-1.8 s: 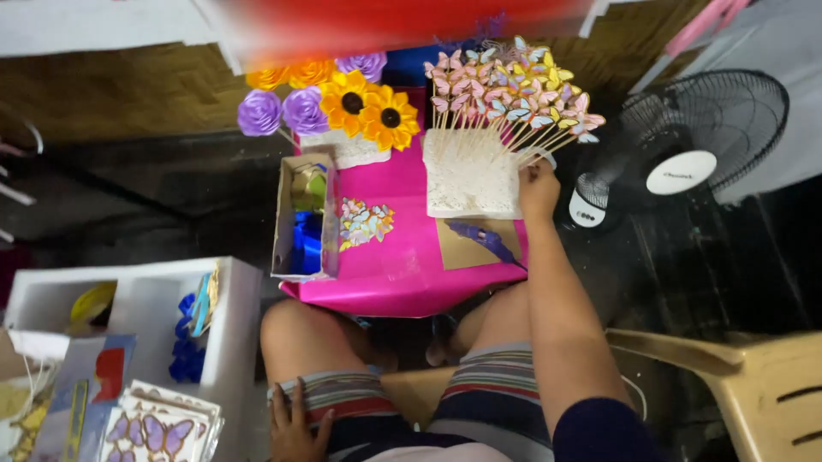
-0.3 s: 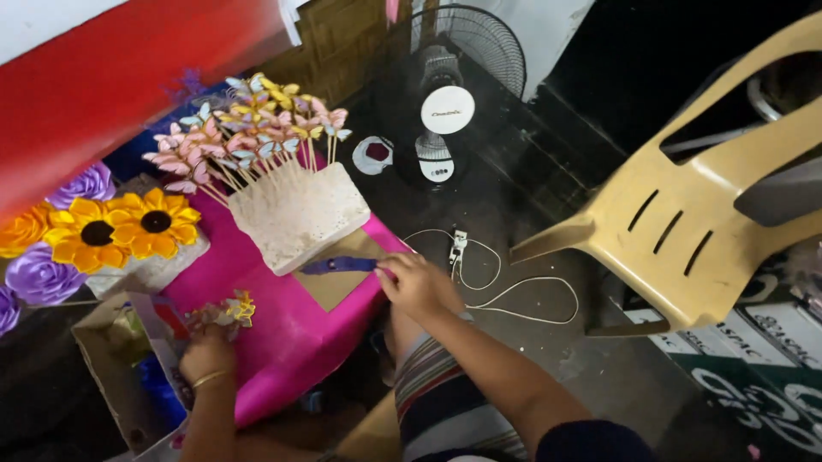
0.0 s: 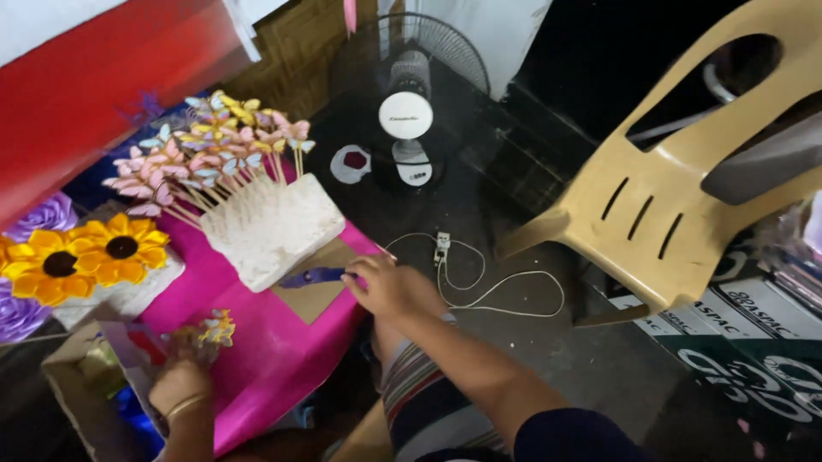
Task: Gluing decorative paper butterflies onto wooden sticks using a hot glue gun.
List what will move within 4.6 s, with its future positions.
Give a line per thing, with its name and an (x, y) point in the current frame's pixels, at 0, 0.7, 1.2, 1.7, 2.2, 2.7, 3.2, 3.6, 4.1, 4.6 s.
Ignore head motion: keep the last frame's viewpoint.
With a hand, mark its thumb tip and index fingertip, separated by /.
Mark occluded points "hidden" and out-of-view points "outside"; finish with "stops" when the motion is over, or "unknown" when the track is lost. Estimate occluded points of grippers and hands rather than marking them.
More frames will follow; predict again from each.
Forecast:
blue hot glue gun: (319, 276) (313, 282) (334, 360) (263, 439) (254, 446) (282, 402) (311, 282) (307, 286) (313, 290) (313, 290)
light blue paper butterfly with white back: hidden (202, 378) (200, 424) outside outside outside outside outside outside outside
left hand: (194, 349)/(180, 328) (207, 383)/(193, 379) (179, 461)/(175, 446) outside outside outside outside outside outside outside
right hand: (343, 276)/(346, 269) (325, 289)/(327, 281) (314, 407)/(312, 366) outside/(284, 437) outside/(283, 440) (288, 423)/(301, 392) (314, 291)/(327, 277) (327, 291)/(323, 262) outside outside

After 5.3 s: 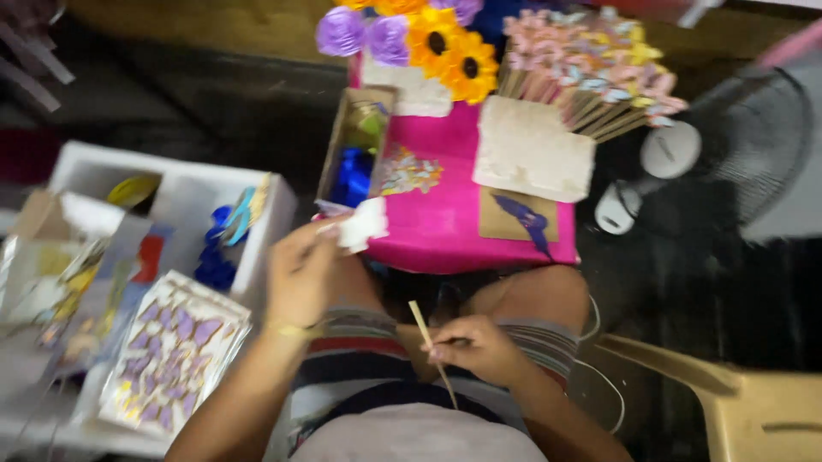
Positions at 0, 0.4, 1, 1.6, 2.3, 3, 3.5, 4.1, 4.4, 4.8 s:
light blue paper butterfly with white back: (361, 225) (395, 251) (391, 254) (468, 239) (479, 253) (494, 255) (663, 242) (684, 161) (575, 88) (536, 78)
thin wooden stick: (433, 353) (446, 303) (449, 294) (469, 287) (472, 297) (476, 303) (522, 291) (591, 195) (535, 118) (511, 115)
left hand: (336, 229)/(351, 219) (398, 230)/(409, 221) (404, 233)/(420, 223) (440, 265)/(434, 232) (459, 268)/(460, 236) (443, 272)/(467, 236) (483, 352)/(483, 337) (407, 305)/(403, 312) (342, 302)/(336, 320) (341, 297)/(328, 319)
right hand: (429, 354)/(424, 349) (437, 304)/(435, 299) (443, 289)/(438, 287) (463, 286)/(461, 283) (469, 300)/(465, 293) (475, 299)/(468, 297) (537, 287)/(519, 279) (535, 212)/(533, 221) (514, 135)/(510, 136) (500, 130)/(499, 129)

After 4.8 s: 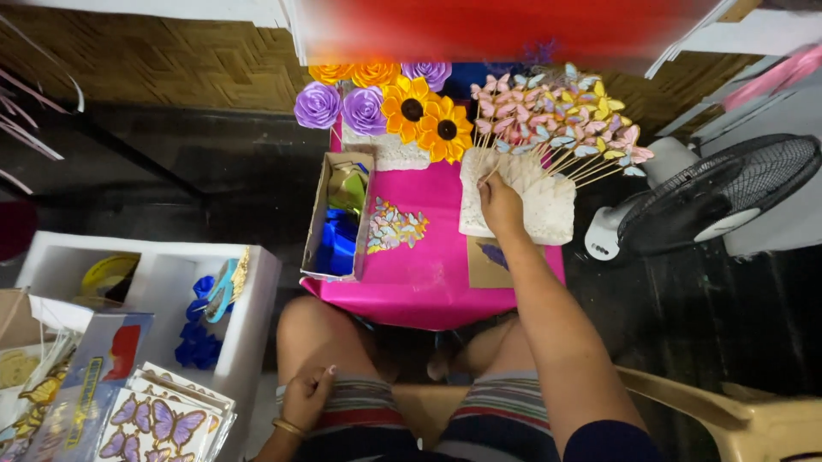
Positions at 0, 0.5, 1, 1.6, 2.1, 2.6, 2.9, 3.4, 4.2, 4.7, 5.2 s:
blue hot glue gun: (493, 254) (493, 254) (493, 254) (493, 254) (493, 254) (493, 254) (493, 254) (496, 267) (458, 355) (456, 364) (506, 270)
light blue paper butterfly with white back: (512, 144) (494, 135) (512, 138) stops
light blue paper butterfly with white back: hidden hidden hidden hidden hidden (401, 327) (399, 325) (387, 318) (367, 333) (365, 333) (355, 338)
left hand: (332, 369)/(321, 394) (332, 367)/(319, 391) (339, 374)/(337, 371) (344, 364)/(338, 365) (341, 366)/(338, 370) (395, 336)/(383, 319) (389, 335)/(389, 329) (372, 327)/(374, 326) (350, 343)/(357, 352) (353, 343)/(361, 352) (336, 349)/(344, 350)
right hand: (482, 185)/(481, 183) (478, 182)/(480, 181) (484, 189)/(481, 186) (397, 241)/(390, 222) (403, 232)/(401, 232) (409, 316)/(396, 310) (528, 283)/(544, 275) (484, 269)/(498, 272) (449, 372)/(464, 363) (446, 377)/(469, 374) (494, 279)/(506, 266)

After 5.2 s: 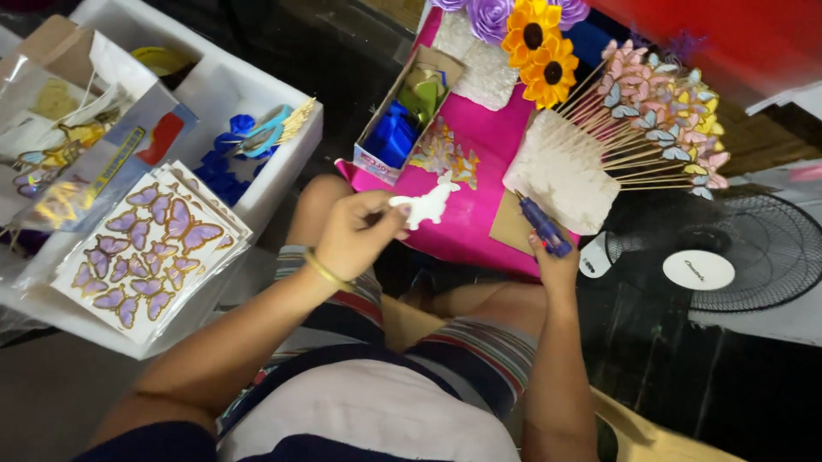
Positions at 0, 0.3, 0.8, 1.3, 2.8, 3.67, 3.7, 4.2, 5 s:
light blue paper butterfly with white back: (423, 207) (375, 214) (282, 231) (208, 235) (555, 257) (532, 252) (533, 252) (639, 268) (715, 245)
thin wooden stick: hidden hidden hidden hidden (470, 306) (470, 307) (470, 307) (514, 294) (590, 247)
left hand: (402, 209)/(408, 213) (363, 223)/(371, 216) (315, 234)/(321, 236) (258, 241)/(264, 248) (473, 232)/(453, 259) (477, 237)/(459, 263) (477, 237)/(460, 263) (471, 335)/(476, 317) (406, 299)/(403, 300)
right hand: (526, 230)/(540, 225) (530, 225)/(547, 221) (466, 187)/(469, 179) (294, 139)/(292, 135) (467, 306)/(458, 294) (468, 303)/(457, 293) (468, 303)/(457, 293) (517, 293)/(500, 279) (548, 252)/(537, 251)

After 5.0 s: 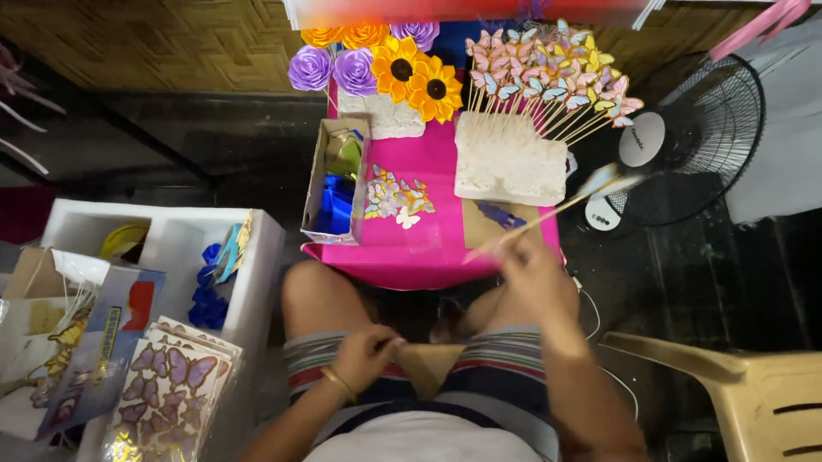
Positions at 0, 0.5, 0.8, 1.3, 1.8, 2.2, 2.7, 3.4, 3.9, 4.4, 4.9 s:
light blue paper butterfly with white back: (608, 184) (551, 104) (543, 98) (541, 103) (529, 118) (524, 105) stops
thin wooden stick: (533, 223) (514, 135) (508, 132) (508, 133) (503, 140) (503, 134) hidden hidden hidden hidden hidden
small white-backed paper butterfly: (407, 218) (407, 218) (407, 218) (407, 218) (407, 218) (407, 218) (407, 218) (405, 218) (405, 231) (392, 281) (400, 271)
left hand: (401, 342)/(401, 343) (349, 351)/(324, 313) (348, 351)/(323, 311) (348, 349)/(324, 311) (348, 350)/(323, 311) (349, 350)/(324, 312) (350, 348)/(325, 309) (348, 350)/(322, 311) (349, 351)/(322, 313) (374, 299)/(367, 277) (392, 271)/(395, 270)
right hand: (498, 245)/(490, 248) (502, 147)/(499, 141) (496, 146)/(492, 145) (502, 139)/(497, 138) (494, 149)/(494, 147) (493, 146)/(494, 143) (498, 156)/(497, 152) (402, 229)/(410, 220) (405, 238)/(417, 225) (407, 280)/(407, 268) (496, 239)/(520, 220)

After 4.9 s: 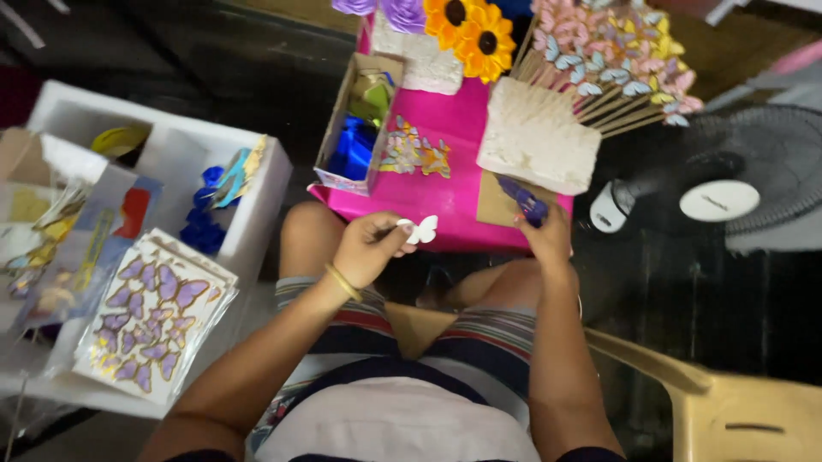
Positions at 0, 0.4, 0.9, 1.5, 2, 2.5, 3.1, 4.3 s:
blue hot glue gun: (524, 201) (511, 225) (481, 250) (476, 254) (506, 208) (526, 192) (526, 208) (526, 208)
small white-backed paper butterfly: (419, 231) (400, 213) (403, 215) (404, 213) (393, 213) (318, 247) (262, 265) (328, 222)
left hand: (410, 229)/(412, 229) (389, 211)/(394, 215) (393, 210)/(400, 215) (395, 209)/(402, 213) (379, 210)/(386, 212) (310, 245)/(315, 242) (259, 265)/(264, 262) (324, 222)/(338, 227)
right hand: (512, 217)/(539, 202) (476, 226)/(502, 253) (464, 263)/(479, 253) (456, 270)/(478, 264) (494, 223)/(508, 206) (515, 203)/(534, 192) (368, 200)/(372, 178) (413, 326)/(427, 315)

